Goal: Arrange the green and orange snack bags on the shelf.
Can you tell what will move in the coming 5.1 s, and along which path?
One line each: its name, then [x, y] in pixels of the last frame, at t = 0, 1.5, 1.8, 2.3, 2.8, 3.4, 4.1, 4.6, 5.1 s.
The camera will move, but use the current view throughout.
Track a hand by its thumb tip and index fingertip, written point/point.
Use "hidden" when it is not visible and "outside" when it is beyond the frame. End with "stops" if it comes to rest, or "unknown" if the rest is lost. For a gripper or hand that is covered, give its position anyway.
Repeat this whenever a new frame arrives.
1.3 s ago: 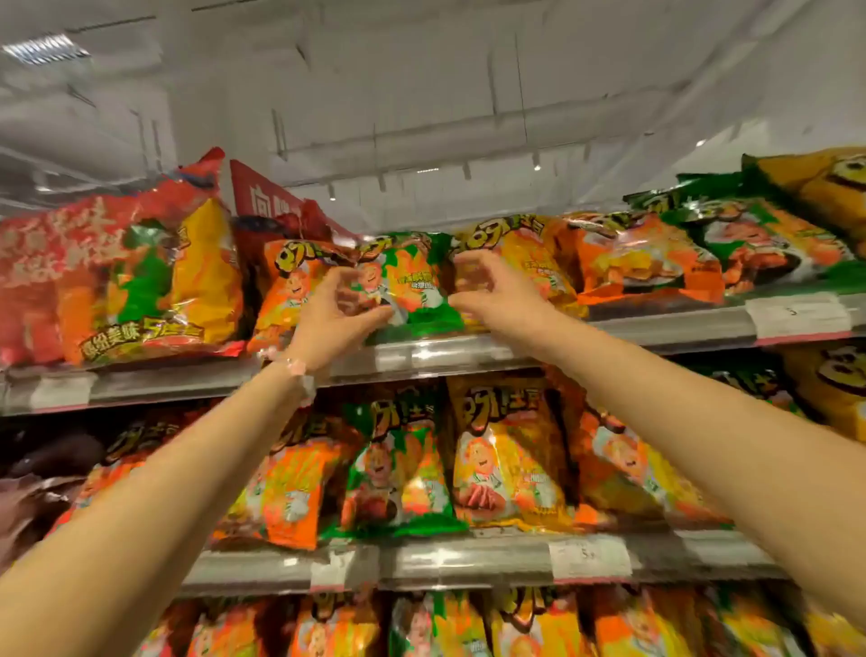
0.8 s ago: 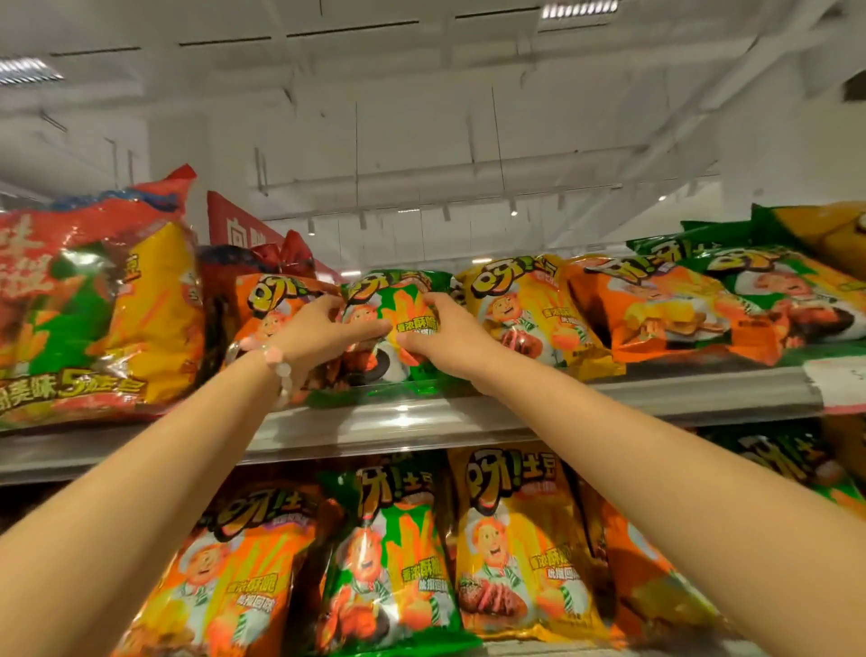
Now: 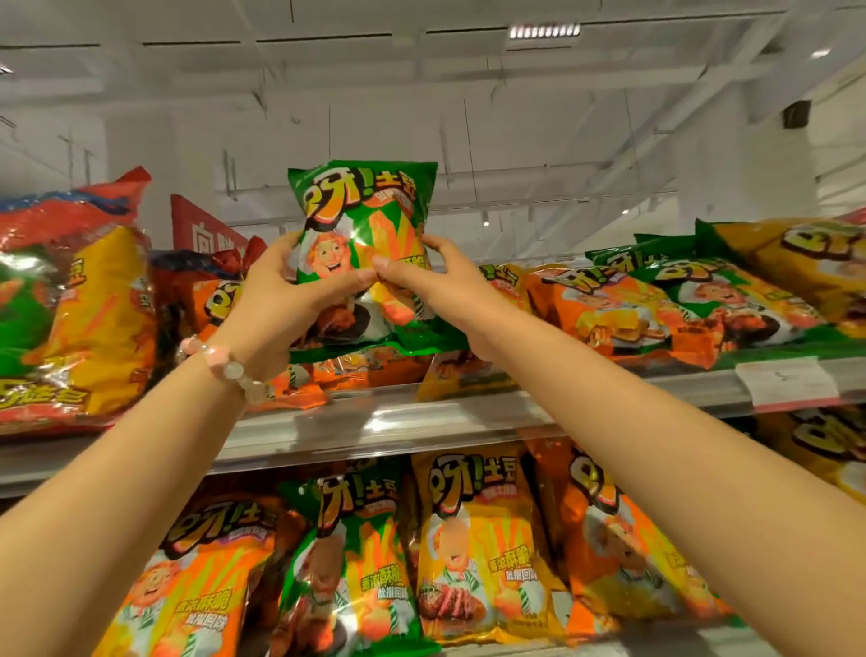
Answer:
green snack bag: [363, 257] [812, 191] [792, 188] [640, 239] [591, 264] [607, 278] [759, 260] [854, 258] [806, 277]
orange snack bag: [616, 314] [607, 288] [570, 200] [337, 287] [366, 330] stops
yellow snack bag: [805, 268] [805, 268] [805, 268] [805, 268] [805, 268] [805, 268] [805, 268] [767, 284] [793, 246]
left hand: [371, 275]/[335, 232] [662, 326]/[616, 288] [625, 266]/[583, 215] [373, 340]/[330, 293] [382, 369]/[348, 328] [596, 294]/[519, 274] [796, 270]/[731, 261] outside/[779, 255] outside/[736, 272]
right hand: [376, 260]/[418, 232] [861, 197]/[849, 175] [845, 191]/[825, 175] [676, 244]/[679, 217] [621, 278]/[636, 244] [641, 297]/[650, 257] [839, 246]/[806, 226] outside outside

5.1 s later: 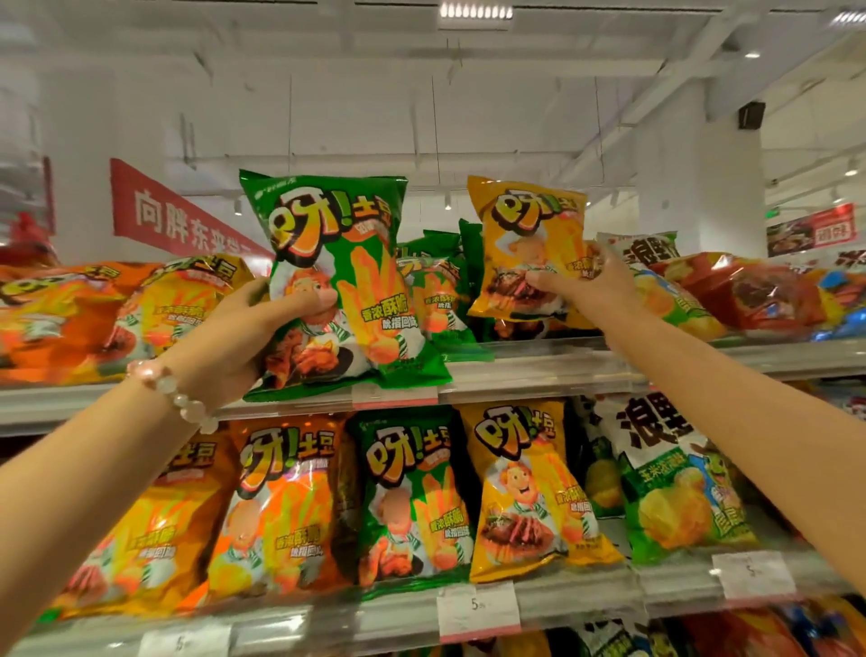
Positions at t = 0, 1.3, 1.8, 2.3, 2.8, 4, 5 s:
green snack bag: [338, 284] [182, 314] [374, 280] [530, 212] [510, 270] [523, 264] [523, 264]
yellow snack bag: [530, 251] [299, 305] [293, 311] stops
left hand: [345, 298]/[332, 275] [106, 321]/[148, 307] [345, 287]/[355, 269] [508, 305]/[463, 246] [514, 384]/[464, 302] [499, 608]/[455, 482] [479, 620]/[448, 488]
right hand: [529, 273]/[577, 241] [269, 287]/[340, 268] [345, 282]/[420, 210] [534, 226]/[594, 174] [521, 279]/[556, 242] [539, 488]/[556, 430] [545, 525]/[568, 445]

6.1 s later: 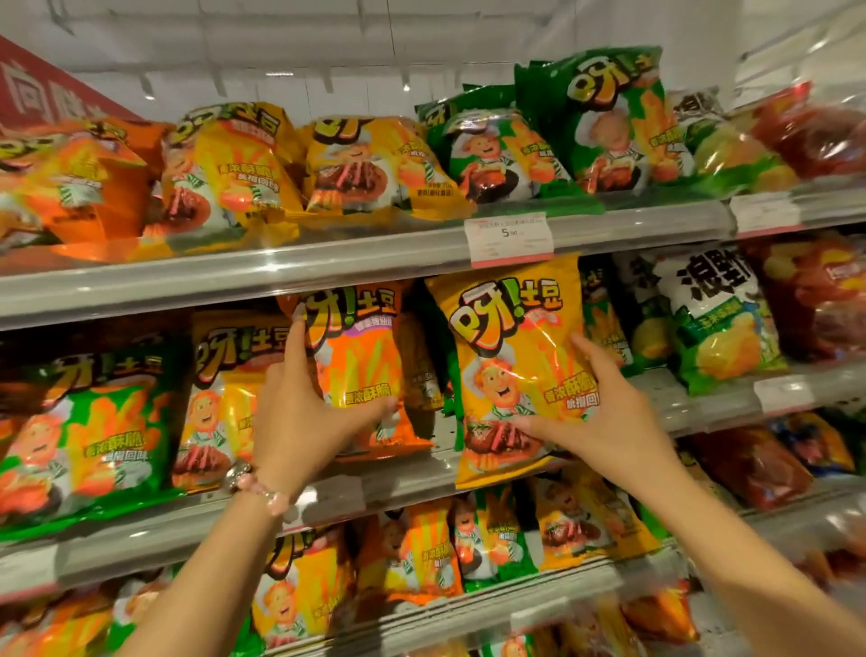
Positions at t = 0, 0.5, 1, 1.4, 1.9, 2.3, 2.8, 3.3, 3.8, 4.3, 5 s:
yellow snack bag: [517, 368] [388, 364] [380, 370] stops
orange snack bag: [359, 366] [226, 393] [219, 435] [216, 431] [176, 421] [174, 425] [182, 418] [81, 415] [125, 415] stops
green snack bag: [88, 436] [88, 436] [88, 436] [88, 436] [88, 436] [98, 427] outside outside outside [138, 448] [505, 374]
left hand: [400, 402]/[302, 309] [295, 427]/[159, 326] [285, 478]/[132, 380] [276, 493]/[144, 377] [53, 479]/[43, 391] [124, 494]/[89, 395] outside outside outside [109, 593]/[92, 427] [482, 522]/[439, 351]
right hand: [512, 425]/[565, 327] [372, 401]/[431, 315] [361, 416]/[415, 345] [189, 487]/[277, 373] [185, 449]/[264, 360] [158, 474]/[272, 365] [166, 450]/[246, 357] [36, 450]/[135, 390] [46, 419]/[128, 382] [102, 481]/[247, 397] [515, 384]/[552, 351]

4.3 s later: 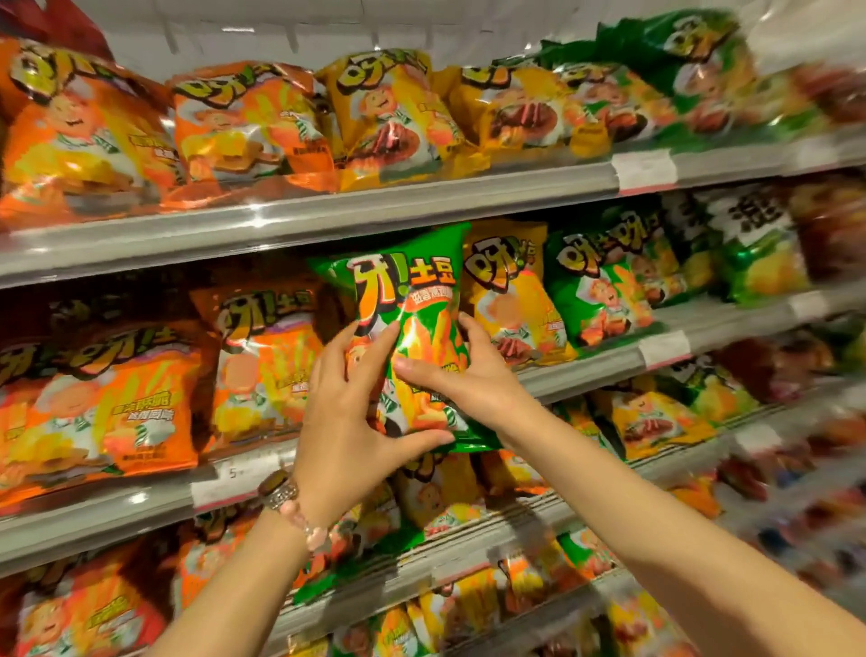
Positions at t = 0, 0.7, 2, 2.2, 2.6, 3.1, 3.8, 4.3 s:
green snack bag: [413, 339] [630, 287] [658, 262] stops
left hand: [453, 431]/[399, 315] [681, 377]/[620, 259] [657, 356]/[622, 284] [681, 365]/[654, 317] [640, 495]/[600, 446] [580, 477]/[577, 426] [577, 455]/[535, 427] [572, 460]/[495, 433]
right hand: [395, 364]/[451, 308] [663, 287]/[674, 266] [707, 269]/[714, 244] [734, 292]/[743, 265] [698, 410]/[692, 389] [653, 418]/[654, 380] [672, 427]/[670, 386] [670, 443]/[663, 403]

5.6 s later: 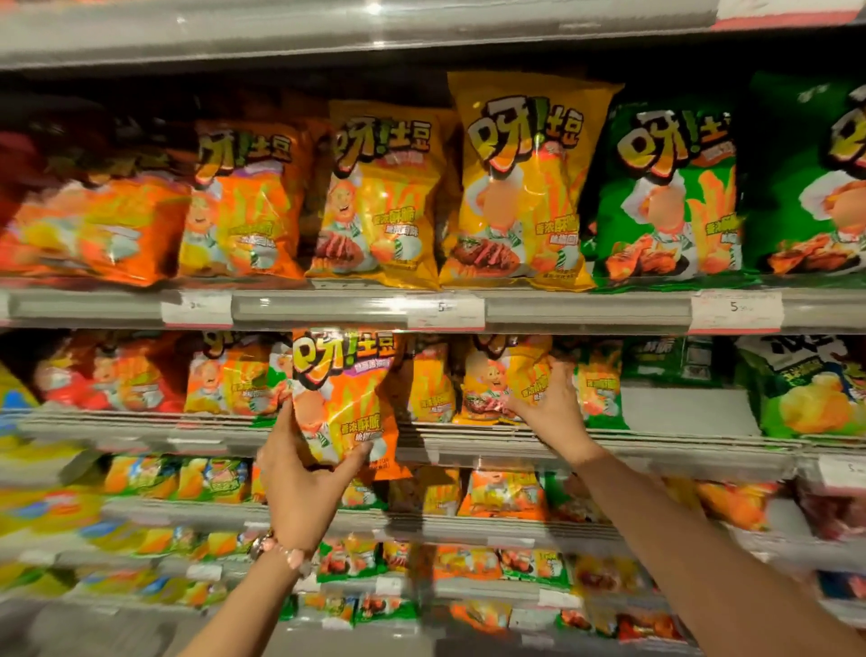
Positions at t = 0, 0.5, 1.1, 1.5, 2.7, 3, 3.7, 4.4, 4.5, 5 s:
yellow snack bag: [507, 379] [529, 383] stops
orange snack bag: [345, 400] [322, 397] [378, 396] [382, 396] [310, 371] [318, 371] [309, 373] stops
green snack bag: [277, 379] [277, 379] [277, 379] [318, 376] [172, 401] [191, 403] [361, 420] [618, 411] [644, 410] [675, 381]
left hand: [374, 442]/[298, 394] [353, 437]/[299, 377] [299, 384]/[281, 364] [313, 386]/[297, 377] [144, 441]/[141, 425] [165, 443]/[161, 425] [328, 486]/[325, 405] [557, 379]/[549, 335] [559, 373]/[563, 317] [548, 399]/[576, 308]
right hand: [497, 395]/[544, 360] [421, 388]/[460, 353] [378, 425]/[438, 381] [386, 424]/[434, 378] [293, 384]/[339, 347] [298, 390]/[343, 350] [350, 470]/[390, 423] [639, 444]/[654, 400] [667, 435]/[678, 397] [707, 387]/[716, 359]

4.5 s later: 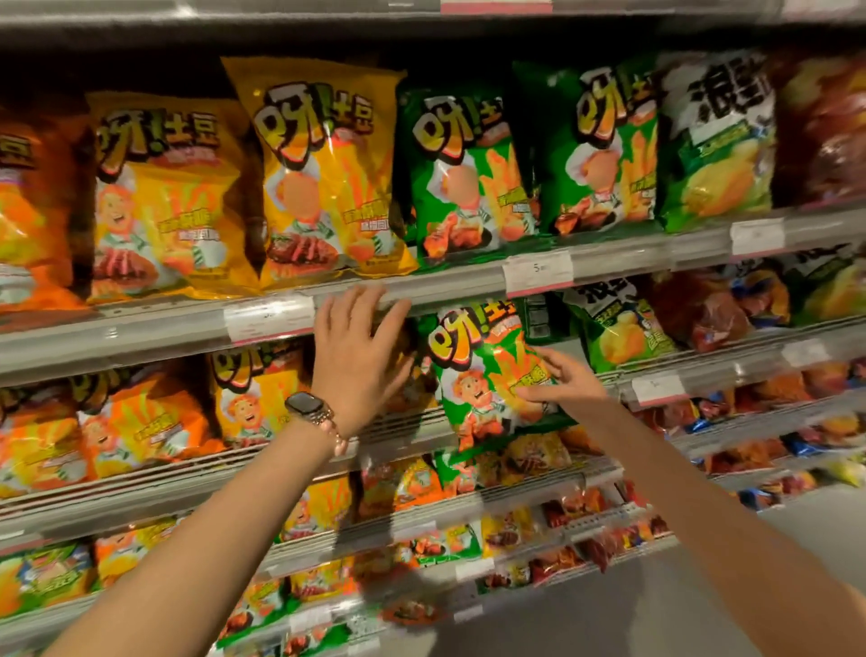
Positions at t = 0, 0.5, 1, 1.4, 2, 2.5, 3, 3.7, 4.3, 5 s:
green snack bag: [490, 373] [520, 341] stops
yellow snack bag: hidden [535, 449] [535, 449] [535, 449] [535, 449] [535, 449] [532, 445] [510, 468] [491, 475] [454, 489]
orange snack bag: [399, 485] [399, 485] [399, 485] [399, 485] [399, 485] [399, 485] [399, 485] [399, 485] [405, 476] [377, 520]
left hand: [405, 356]/[395, 301] [406, 383]/[409, 291] [413, 383]/[406, 292] [410, 391]/[405, 292] [459, 423]/[447, 356] [457, 443]/[445, 402] [451, 444]/[445, 399] [424, 489]/[360, 477] [415, 473]/[370, 470] [386, 563]/[344, 547]
right hand: [504, 391]/[513, 355] [539, 341]/[544, 315] [535, 335]/[553, 314] [533, 362]/[524, 326] [531, 378]/[551, 342] [524, 457]/[541, 428] [514, 456]/[552, 417] [494, 488]/[532, 439] [476, 500]/[514, 452] [435, 518]/[476, 467]

